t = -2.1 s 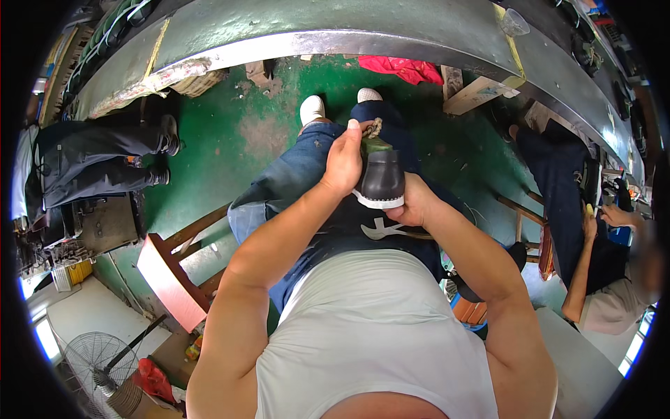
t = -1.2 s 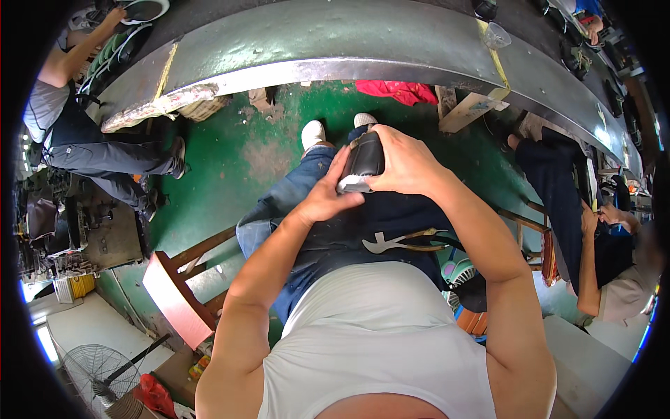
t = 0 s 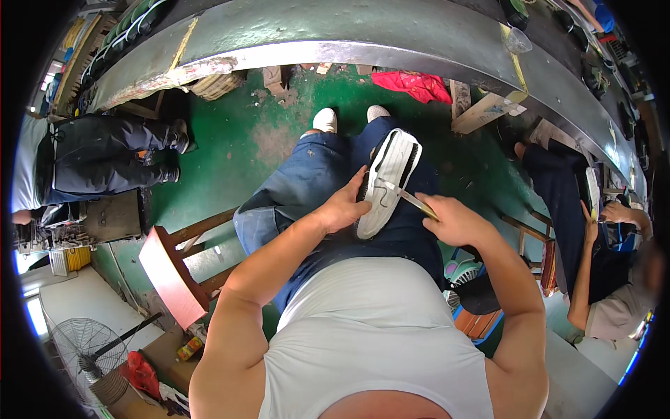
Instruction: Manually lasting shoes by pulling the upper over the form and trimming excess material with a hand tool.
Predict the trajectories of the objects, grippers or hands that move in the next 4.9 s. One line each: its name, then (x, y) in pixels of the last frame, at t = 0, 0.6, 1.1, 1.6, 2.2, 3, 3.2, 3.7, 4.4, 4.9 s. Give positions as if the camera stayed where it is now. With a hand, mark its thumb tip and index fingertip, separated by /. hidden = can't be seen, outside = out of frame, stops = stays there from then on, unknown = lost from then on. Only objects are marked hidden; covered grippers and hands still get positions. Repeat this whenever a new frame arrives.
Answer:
black shoe on green last with white insole: (387, 183) (378, 179) (381, 178) (382, 178) (372, 180) (381, 186) (386, 185) (372, 183) (383, 185) (376, 187)
metal lasting pliers: (406, 196) (394, 190) (415, 144) (387, 185) (433, 187) (409, 182) (417, 172) (388, 177) (416, 145) (400, 197)
left hand: (368, 206)/(367, 167) (354, 165)/(356, 161) (377, 184)/(384, 156) (367, 204)/(355, 174) (396, 132)/(378, 118) (372, 170)/(364, 176) (381, 174)/(370, 184) (368, 159)/(365, 155) (390, 164)/(373, 156) (389, 167)/(363, 160)
right hand: (425, 221)/(418, 200) (409, 212)/(408, 191) (419, 177)/(424, 181) (396, 202)/(404, 200) (426, 210)/(424, 205) (417, 214)/(418, 211) (422, 199)/(425, 203) (388, 205)/(392, 207) (418, 172)/(421, 186) (418, 218)/(415, 200)

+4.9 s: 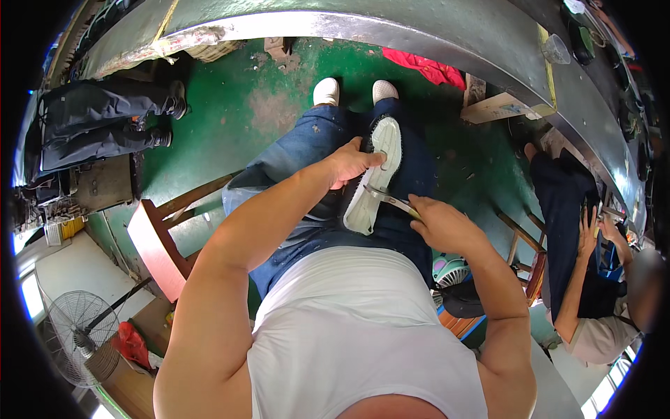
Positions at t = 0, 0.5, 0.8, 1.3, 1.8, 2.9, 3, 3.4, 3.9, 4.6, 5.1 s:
black shoe on green last with white insole: (372, 176) (379, 178) (382, 176) (382, 168) (361, 162) outside stops
metal lasting pliers: (396, 202) (401, 215) (391, 235) (428, 189) (481, 79) outside outside outside outside (424, 210) (431, 194)
black shoe on green last with white insole: hidden hidden hidden hidden outside outside outside outside hidden (364, 192) (382, 168)
left hand: (388, 160)/(362, 144) (382, 182)/(366, 146) (382, 188)/(359, 146) (374, 204)/(354, 157) (372, 126)/(363, 120) outside outside outside (213, 36)/(204, 14) (339, 221)/(329, 178) (392, 132)/(385, 90)
right hand: (412, 220)/(412, 200) (414, 234)/(415, 223) (413, 247)/(415, 238) (432, 214)/(424, 216) (480, 97)/(490, 89) outside outside outside outside (427, 234)/(418, 227) (425, 224)/(423, 213)

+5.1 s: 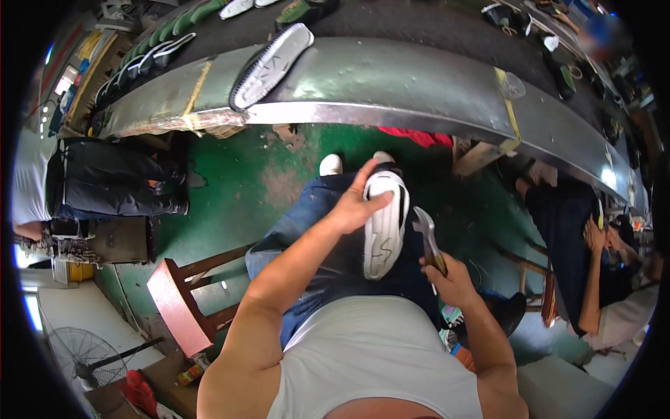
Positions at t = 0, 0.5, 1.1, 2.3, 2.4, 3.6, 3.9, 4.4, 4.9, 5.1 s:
metal lasting pliers: (430, 243) (428, 199) (395, 217) (432, 262) (432, 262) (402, 272) (418, 275) (412, 252) (395, 253) (401, 228)
black shoe on green last with white insole: (384, 222) (372, 237) (366, 235) (387, 261) (383, 249) (375, 193) (376, 234) (384, 233) (384, 228) (384, 227)
left hand: (391, 196)/(382, 162) (369, 200)/(369, 180) (363, 196)/(363, 178) (372, 217)/(392, 227) (369, 201)/(386, 208) (382, 202)/(362, 164) (365, 218)/(361, 207) (366, 261)/(362, 221) (361, 225)/(361, 218) (373, 231)/(372, 211)
right hand: (428, 267)/(426, 259) (415, 230)/(409, 222) (395, 243)/(393, 236) (405, 246)/(393, 260) (403, 241)/(398, 262) (419, 294)/(422, 268) (430, 296)/(429, 271) (427, 273)/(422, 261) (407, 269)/(406, 251) (415, 245)/(415, 229)

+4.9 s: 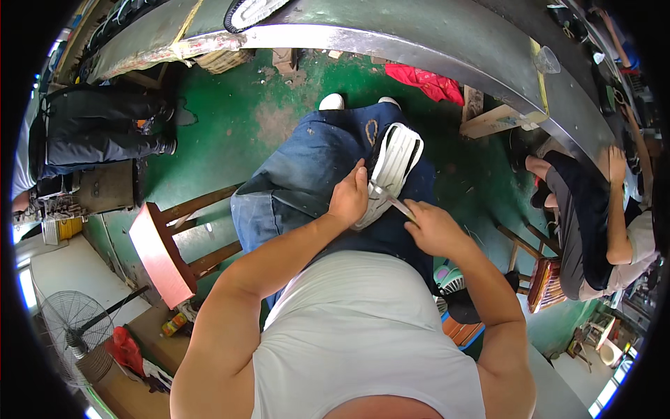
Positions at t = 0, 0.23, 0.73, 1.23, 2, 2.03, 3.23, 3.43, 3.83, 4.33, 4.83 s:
metal lasting pliers: (396, 203) (405, 176) (406, 164) (443, 197) (404, 199) (405, 199) (389, 191) (387, 193) (414, 191) (421, 181) (390, 214)
black shoe on green last with white insole: (388, 174) (390, 173) (386, 171) (384, 147) (386, 178) (384, 178) (376, 183) (375, 181) (383, 183) (377, 184) (377, 185)
left hand: (361, 168)/(360, 161) (374, 175)/(375, 153) (380, 192)/(388, 160) (371, 166)/(359, 114) (366, 169)/(362, 165) (365, 169)/(361, 169) (357, 160)/(376, 168) (365, 161)/(366, 157) (382, 165)/(376, 155) (381, 171)/(376, 162) (383, 173)/(375, 166)
right hand: (408, 222)/(408, 202) (419, 197)/(421, 179) (411, 175)/(419, 177) (430, 216)/(430, 204) (411, 221)/(415, 211) (412, 221)/(416, 212) (393, 211)/(400, 212) (386, 215)/(390, 219) (423, 211)/(415, 215) (423, 201)/(429, 206) (410, 228)/(411, 212)

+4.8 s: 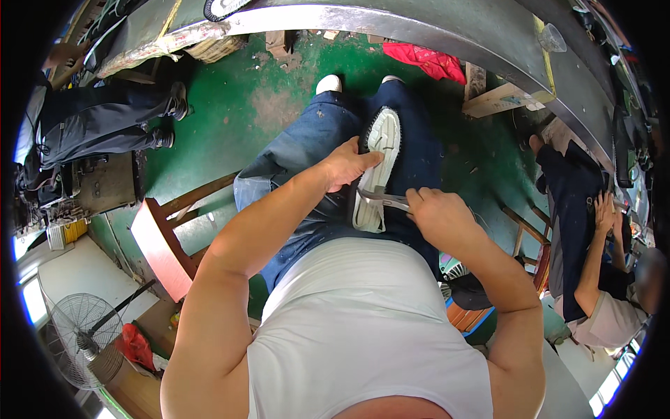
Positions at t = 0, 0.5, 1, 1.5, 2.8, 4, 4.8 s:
metal lasting pliers: (389, 200) (408, 215) (425, 181) (422, 181) (409, 183) (402, 155) (400, 129)
black shoe on green last with white insole: (376, 170) (385, 169) (363, 158) outside outside stops
black shoe on green last with white insole: (226, 7) (226, 7) (226, 7) (226, 7) (365, 165) stops
left hand: (382, 157)/(374, 150) (375, 194)/(356, 157) (354, 180)/(349, 145) outside (371, 149)/(366, 96) (369, 114)/(368, 97) (358, 117)/(355, 98)
right hand: (411, 215)/(411, 198) (419, 232)/(423, 237) (423, 189)/(417, 198) (430, 190)/(416, 198) (407, 213)/(404, 192) (398, 181)/(406, 171) (385, 164)/(393, 152)

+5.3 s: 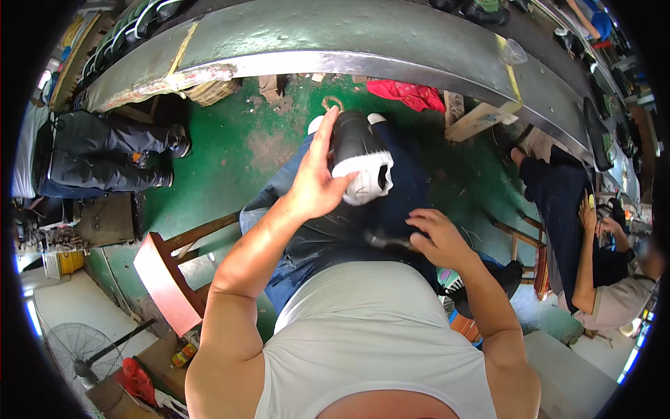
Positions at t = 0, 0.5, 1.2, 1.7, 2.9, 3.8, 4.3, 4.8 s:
metal lasting pliers: (393, 241) (394, 242) (397, 245) (397, 245) (406, 209) (398, 194) (400, 174) (431, 199)
black shoe on green last with white insole: (360, 157) (381, 210) (386, 196) (379, 156) (385, 192) (379, 190) (380, 193) (381, 176)
left hand: (354, 170)/(335, 116) (366, 179)/(372, 162) (366, 159)/(386, 163) (372, 184)/(369, 143) (362, 209)/(376, 173) (367, 182)/(369, 164) (373, 210)/(384, 179) (354, 190)/(353, 162)
right hand: (411, 202)/(403, 209) (391, 193)/(375, 199) (397, 216)/(389, 167) (384, 181)/(398, 132) (410, 231)/(410, 215) (410, 215)/(411, 202) (405, 191)/(412, 192) (433, 208)/(424, 212)

